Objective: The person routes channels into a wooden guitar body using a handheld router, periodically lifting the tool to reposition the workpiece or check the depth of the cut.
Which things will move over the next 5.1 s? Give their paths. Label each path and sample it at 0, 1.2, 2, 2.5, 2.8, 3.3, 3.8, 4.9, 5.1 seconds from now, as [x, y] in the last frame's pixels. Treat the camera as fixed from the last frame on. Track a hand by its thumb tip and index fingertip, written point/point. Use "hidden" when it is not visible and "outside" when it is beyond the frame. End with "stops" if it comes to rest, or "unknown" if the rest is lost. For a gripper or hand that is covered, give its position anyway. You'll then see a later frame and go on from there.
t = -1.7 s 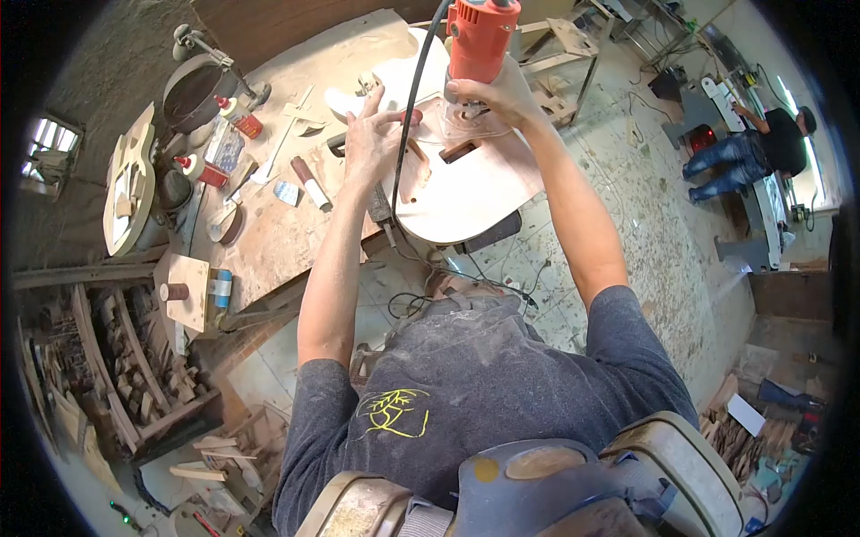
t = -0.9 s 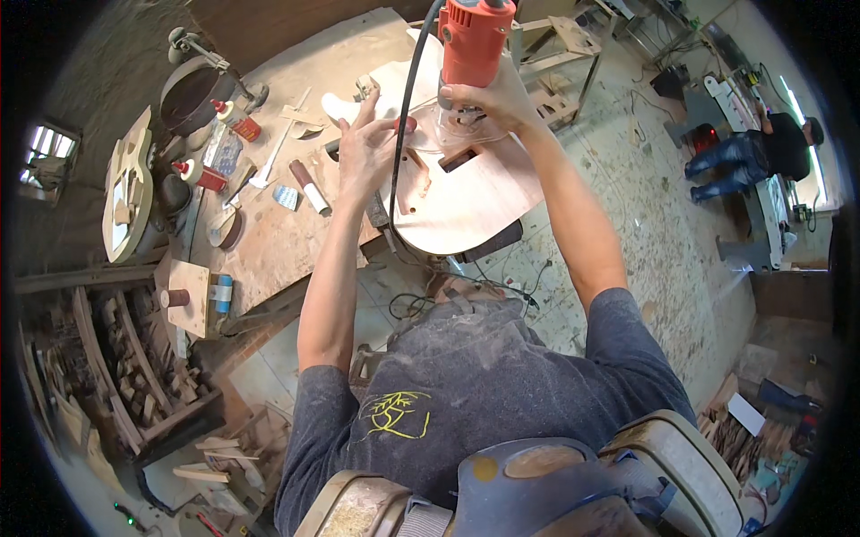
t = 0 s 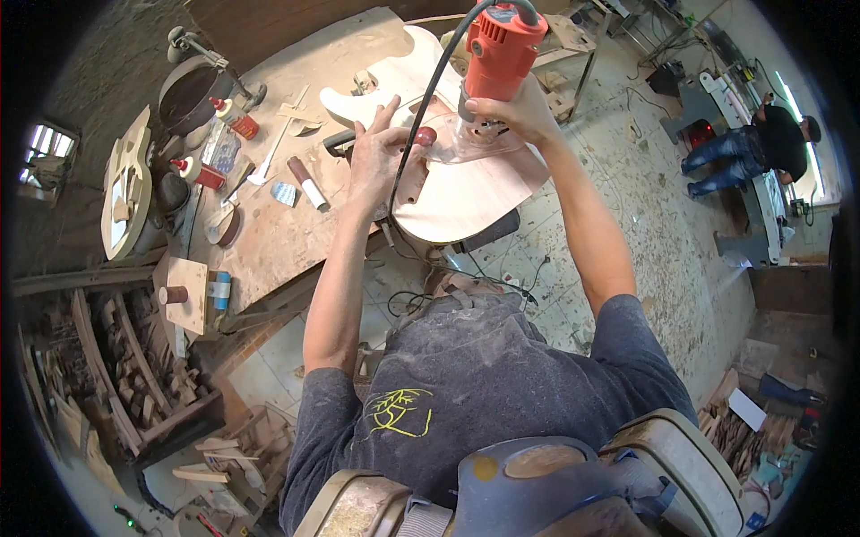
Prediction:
orange handheld router with clear base: [493, 78] [471, 60] [481, 75] [488, 78] [483, 74] [475, 68] [465, 60] [445, 46] [443, 45]
left hand: [422, 152]/[420, 142] [412, 130]/[404, 122] [425, 160]/[420, 149] [427, 168]/[418, 149] [425, 161]/[414, 143] [422, 157]/[412, 140] [415, 145]/[408, 130] [401, 129]/[391, 117] [399, 127]/[390, 115]
right hand: [469, 104]/[473, 75] [449, 87]/[450, 59] [462, 105]/[456, 70] [471, 106]/[464, 77] [467, 102]/[457, 73] [461, 99]/[452, 67] [450, 87]/[441, 59] [434, 75]/[429, 57] [431, 70]/[428, 53]

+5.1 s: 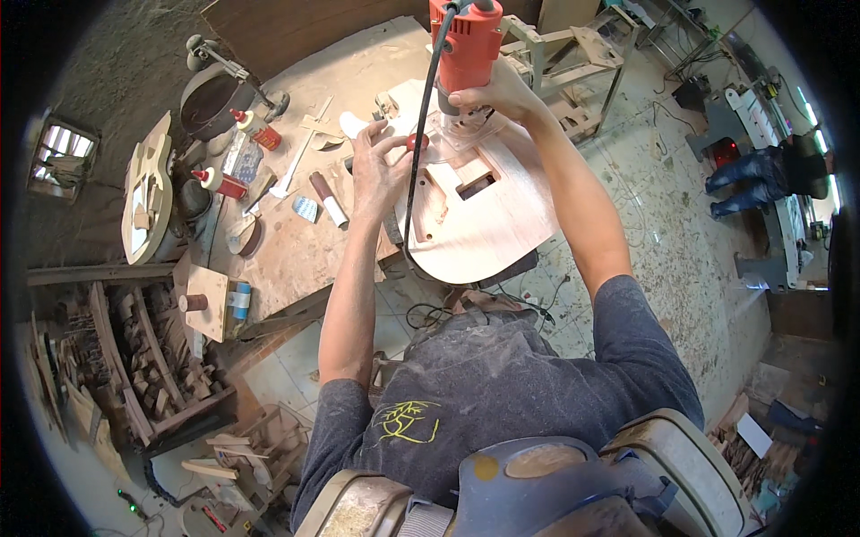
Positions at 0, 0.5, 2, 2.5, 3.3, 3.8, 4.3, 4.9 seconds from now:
orange handheld router with clear base: [465, 70] [460, 69] [460, 67] [467, 72] [483, 83] [493, 91] [504, 100] [491, 87]
left hand: [419, 154]/[410, 141] [415, 151]/[406, 138] [411, 152]/[405, 139] [418, 152]/[410, 142] [427, 165]/[421, 152] [434, 178]/[425, 161] [440, 187]/[429, 167] [431, 174]/[424, 156]
right hand: [452, 98]/[448, 78] [447, 98]/[444, 73] [446, 96]/[443, 72] [452, 100]/[450, 81] [466, 114]/[464, 88] [474, 128]/[471, 96] [484, 135]/[482, 103] [472, 120]/[470, 83]

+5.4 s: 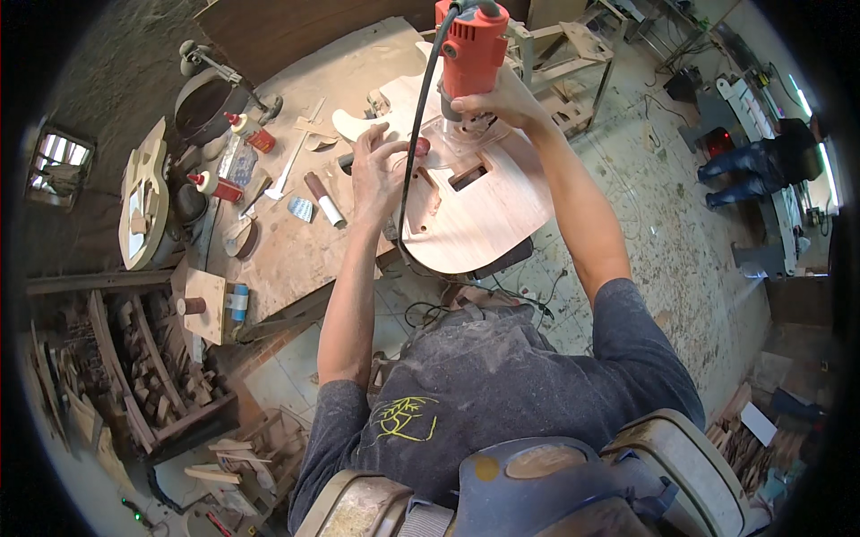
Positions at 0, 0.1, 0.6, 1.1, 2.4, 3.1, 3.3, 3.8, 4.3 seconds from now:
orange handheld router with clear base: [470, 74] [470, 74] [475, 80] [472, 76] [454, 61] [467, 29] [509, 23] [547, 41] [553, 59]
left hand: [420, 160]/[415, 145] [420, 160]/[415, 146] [422, 164]/[413, 148] [419, 159]/[408, 143] [406, 137]/[392, 128] [347, 129]/[345, 114] [351, 132]/[353, 120] [434, 132]/[442, 117] [452, 167]/[457, 152]
right hand: [456, 105]/[454, 82] [455, 106]/[453, 83] [457, 114]/[453, 79] [454, 110]/[452, 82] [437, 90]/[437, 68] [445, 56]/[447, 5] [484, 32]/outside [546, 48]/[561, 20] [528, 72]/[550, 32]

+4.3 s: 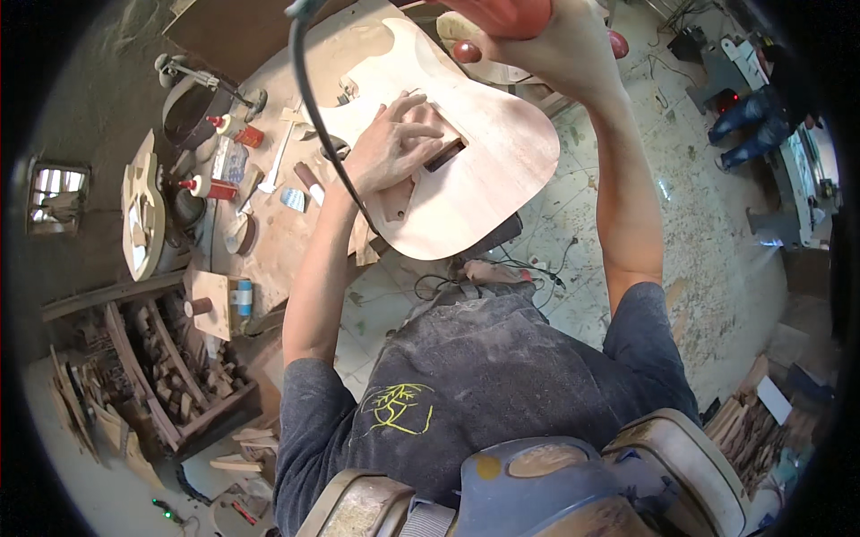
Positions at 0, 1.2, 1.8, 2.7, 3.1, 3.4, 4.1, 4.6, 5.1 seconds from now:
orange handheld router with clear base: [511, 19] [349, 99] [374, 95] [388, 74] [383, 50] [416, 47] [481, 108] [577, 121] [705, 272]
left hand: [430, 146]/[435, 130] [288, 314]/[310, 311] [301, 208]/[314, 205] [328, 149]/[323, 132] [269, 125]/[271, 118] [198, 118]/[201, 86] [249, 80]/[245, 91] [342, 52]/[355, 54] [346, 141]/[331, 97]
right hand: [484, 37]/outside [350, 145]/[331, 75] [350, 142]/[366, 111] [355, 119]/[366, 89] [351, 101]/[367, 49] [401, 95]/[419, 29] [512, 107]/[529, 61] [586, 116]/[618, 74] [678, 252]/[720, 245]

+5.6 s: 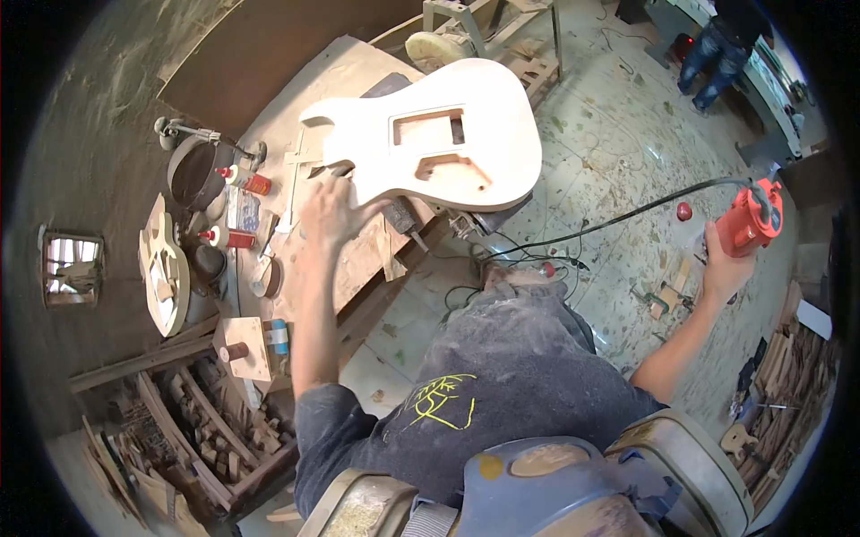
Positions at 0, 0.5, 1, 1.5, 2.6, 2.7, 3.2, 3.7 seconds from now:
orange handheld router with clear base: [740, 228] [723, 231] [689, 235] [674, 234] [675, 246] [680, 238] [699, 148] [612, 58]
pale wooden guitar body with routed cavities: [430, 134] [432, 128] [436, 123] [429, 98] [431, 104] [434, 113] [442, 127] [438, 131]
left hand: [387, 203]/[344, 191] [463, 215]/[425, 215] [459, 196]/[466, 214] [487, 132]/[502, 140] [470, 159]/[491, 161] [472, 179]/[490, 182] [484, 203]/[493, 210] [483, 217]/[484, 242]
right hand: [712, 219]/[737, 215] [699, 238]/[715, 230] [669, 244]/[675, 240] [654, 246]/[660, 243] [682, 230]/[673, 228] [685, 224]/[677, 222] [691, 136]/[685, 130] [577, 57]/[595, 43]

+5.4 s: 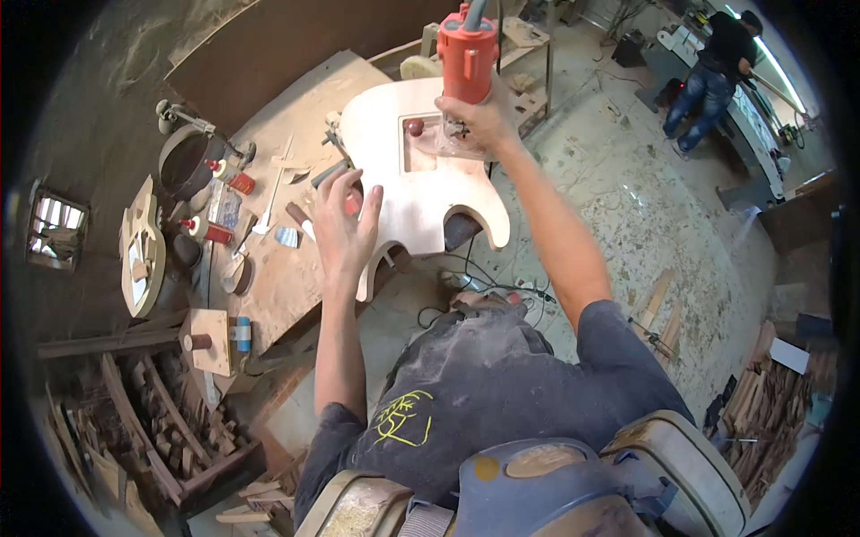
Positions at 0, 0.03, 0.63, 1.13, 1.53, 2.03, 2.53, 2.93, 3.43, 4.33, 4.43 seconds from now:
orange handheld router with clear base: [466, 81] [466, 78] [468, 78] [466, 86] [472, 87] [472, 97] [477, 99] [477, 102] [467, 96] [462, 84] [462, 82]
left hand: [380, 190]/[355, 172] [382, 177]/[358, 158] [497, 41]/[455, 16] [434, 100]/[407, 73] [418, 140]/[412, 123] [420, 143]/[415, 129] [422, 143]/[419, 132] [422, 144]/[419, 131] [417, 142]/[413, 126] [412, 135]/[408, 117] [413, 134]/[407, 117]
right hand: [441, 99]/[459, 72] [439, 99]/[457, 70] [439, 99]/[458, 60] [439, 105]/[454, 67] [439, 109]/[455, 89] [439, 118]/[454, 90] [442, 121]/[460, 89] [441, 121]/[456, 100] [432, 118]/[449, 90] [428, 108]/[445, 86] [429, 107]/[444, 87]

